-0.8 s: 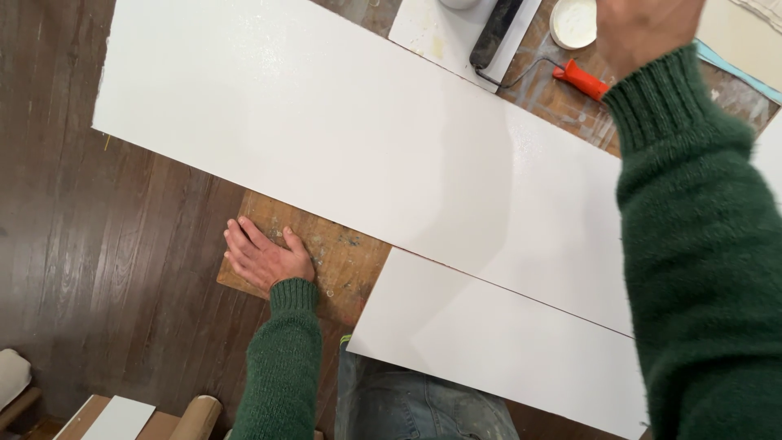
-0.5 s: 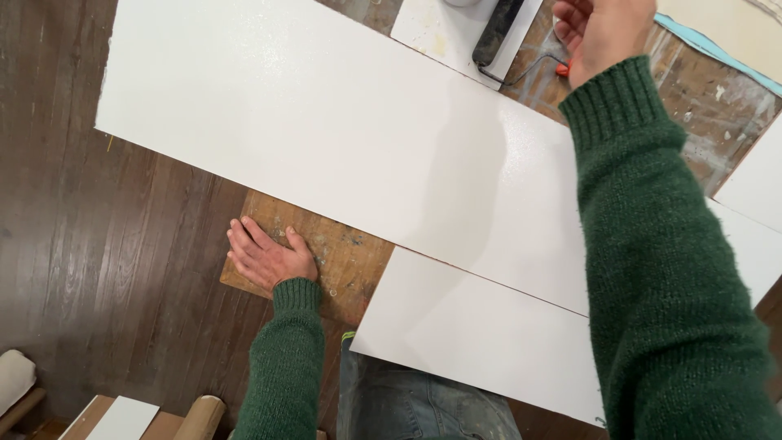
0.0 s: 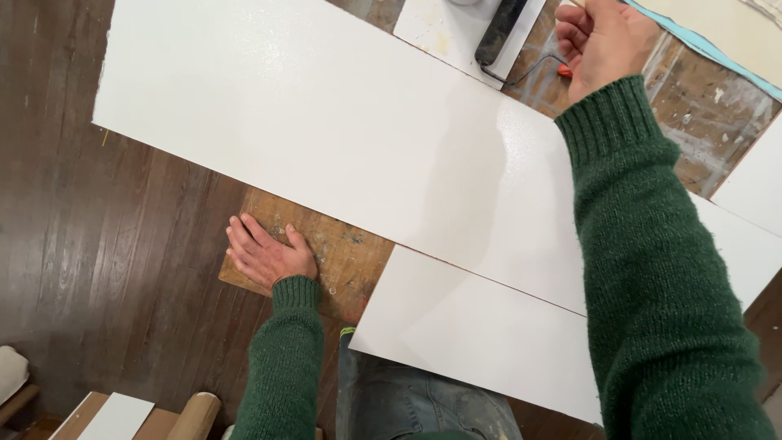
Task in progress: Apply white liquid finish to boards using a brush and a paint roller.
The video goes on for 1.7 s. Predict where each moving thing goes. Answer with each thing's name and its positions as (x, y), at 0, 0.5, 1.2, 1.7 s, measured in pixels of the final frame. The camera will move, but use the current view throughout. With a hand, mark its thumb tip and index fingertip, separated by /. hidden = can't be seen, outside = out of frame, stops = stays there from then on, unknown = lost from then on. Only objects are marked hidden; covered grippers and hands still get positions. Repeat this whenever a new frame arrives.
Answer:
wooden-handled paintbrush: (579, 4) (548, 2) (539, 4) hidden
right hand: outside/(586, 9) outside/(559, 7) (572, 15)/(563, 20) outside

